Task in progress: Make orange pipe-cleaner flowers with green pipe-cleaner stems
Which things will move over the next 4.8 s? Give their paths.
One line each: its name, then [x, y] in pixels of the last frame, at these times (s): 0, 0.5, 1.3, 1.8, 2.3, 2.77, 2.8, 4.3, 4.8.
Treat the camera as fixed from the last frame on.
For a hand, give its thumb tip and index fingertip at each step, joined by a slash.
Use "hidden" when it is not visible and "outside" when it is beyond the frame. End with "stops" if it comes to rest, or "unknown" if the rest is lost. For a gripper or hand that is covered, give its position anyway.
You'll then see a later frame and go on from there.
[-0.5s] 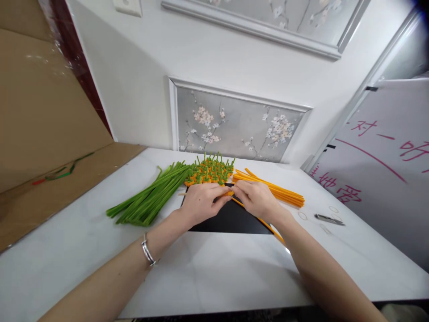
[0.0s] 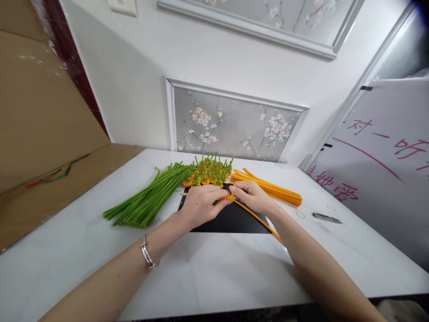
coiled orange pipe cleaner: [230, 197] [222, 189] [219, 188] [223, 186] [226, 191] [228, 191] [228, 190] [223, 191] [222, 191]
left hand: [230, 200]/[229, 200] [226, 191]/[231, 182] [224, 190]/[229, 191] [224, 191]/[226, 189] [227, 192]/[225, 205] [228, 193]/[229, 201] [228, 193]/[229, 200] [225, 194]/[225, 186] [225, 195]/[223, 187]
right hand: [230, 188]/[241, 197] [231, 184]/[239, 194] [228, 192]/[230, 191] [228, 188]/[231, 195] [234, 191]/[236, 196] [234, 191]/[237, 197] [234, 191]/[237, 197] [231, 193]/[225, 189] [228, 197]/[223, 187]

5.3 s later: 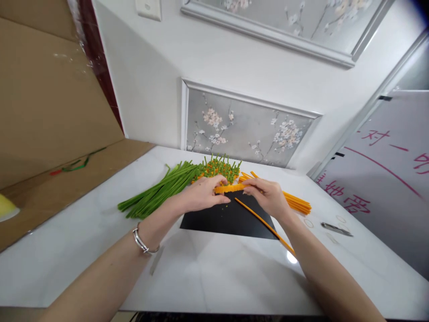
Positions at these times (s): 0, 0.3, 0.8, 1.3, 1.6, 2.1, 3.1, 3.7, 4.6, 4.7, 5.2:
left hand: [231, 200]/[230, 187] [229, 194]/[229, 196] [229, 193]/[230, 195] [232, 192]/[230, 189] [228, 189]/[230, 187] [229, 190]/[231, 188] [231, 190]/[229, 186] [232, 195]/[233, 177] [226, 190]/[229, 182] [227, 194]/[230, 177] [235, 196]/[234, 196]

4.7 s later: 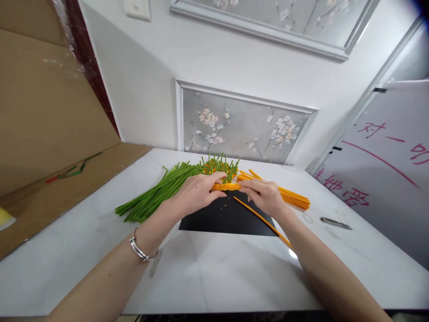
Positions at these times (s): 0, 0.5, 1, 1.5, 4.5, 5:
coiled orange pipe cleaner: [226, 187] [228, 193] [219, 193] [220, 195] [220, 199] [222, 193]
thin wooden stick: [240, 187] [234, 193] [242, 191] [255, 192] hidden hidden
left hand: [224, 194]/[227, 177] [231, 196]/[231, 196] [223, 195]/[221, 199] [229, 198]/[228, 201] [227, 204]/[228, 200] [229, 197]/[232, 194]
right hand: [243, 189]/[237, 187] [238, 193]/[234, 189] [261, 191]/[256, 195] [275, 199]/[272, 203] unknown

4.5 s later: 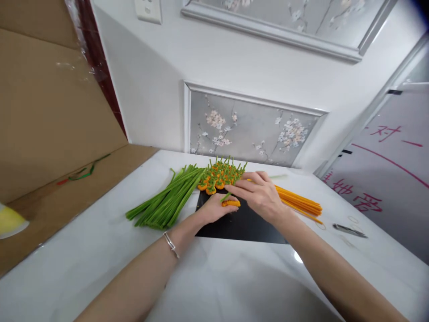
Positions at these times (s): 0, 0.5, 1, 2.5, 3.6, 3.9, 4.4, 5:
coiled orange pipe cleaner: [231, 203] [233, 197] [234, 197] [238, 198] [239, 201] stops
green pipe cleaner: hidden [300, 204] [291, 200] [284, 202] [274, 206] stops
left hand: [238, 208]/[238, 204] [240, 201]/[243, 198] [242, 201]/[243, 199] [242, 203]/[241, 195] [242, 208]/[243, 200] [243, 204]/[242, 203] stops

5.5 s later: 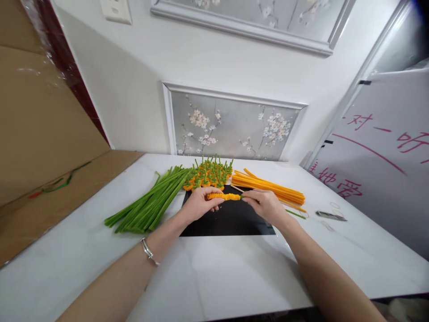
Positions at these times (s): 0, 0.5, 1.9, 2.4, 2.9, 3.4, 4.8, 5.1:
coiled orange pipe cleaner: [224, 197] [225, 201] [233, 197] [232, 202] [231, 203] [230, 205] [230, 192] [223, 192]
green pipe cleaner: [257, 201] [253, 200] [256, 198] [255, 208] [256, 209] [255, 204] [253, 199] [246, 202]
left hand: [225, 201]/[224, 196] [228, 205]/[230, 201] [225, 199]/[223, 196] [230, 203]/[232, 201] [231, 203]/[233, 204] [232, 204]/[232, 206] [222, 191]/[222, 186] [227, 196]/[225, 189]
right hand: [244, 198]/[240, 198] [242, 201]/[237, 198] [251, 202]/[243, 193] [237, 206]/[231, 204] [238, 203]/[231, 201] [241, 201]/[231, 201] [246, 196]/[243, 200] [240, 198]/[240, 207]

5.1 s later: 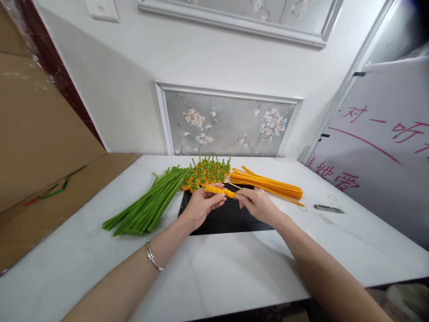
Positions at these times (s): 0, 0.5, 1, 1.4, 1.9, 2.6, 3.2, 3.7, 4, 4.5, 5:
coiled orange pipe cleaner: [221, 191] [213, 186] [217, 186] [217, 190] [217, 188] [220, 197] [223, 191] [221, 189] stops
green pipe cleaner: [244, 199] [235, 198] [239, 197] [236, 200] [237, 201] [243, 217] [248, 210] stops
left hand: [225, 194]/[223, 187] [216, 184]/[216, 186] [206, 176]/[212, 174] [206, 177]/[212, 177] [205, 177]/[208, 177] [213, 180]/[210, 184] [213, 178]/[215, 182] [221, 186]/[216, 181] [226, 192]/[218, 182] [225, 192]/[224, 182] [218, 185]/[219, 175]
right hand: [238, 196]/[238, 204] [237, 201]/[235, 206] [240, 197]/[240, 205] [238, 199]/[238, 207] [235, 201]/[238, 208] [230, 208]/[232, 214] [234, 197]/[237, 206] [235, 193]/[236, 202] stops

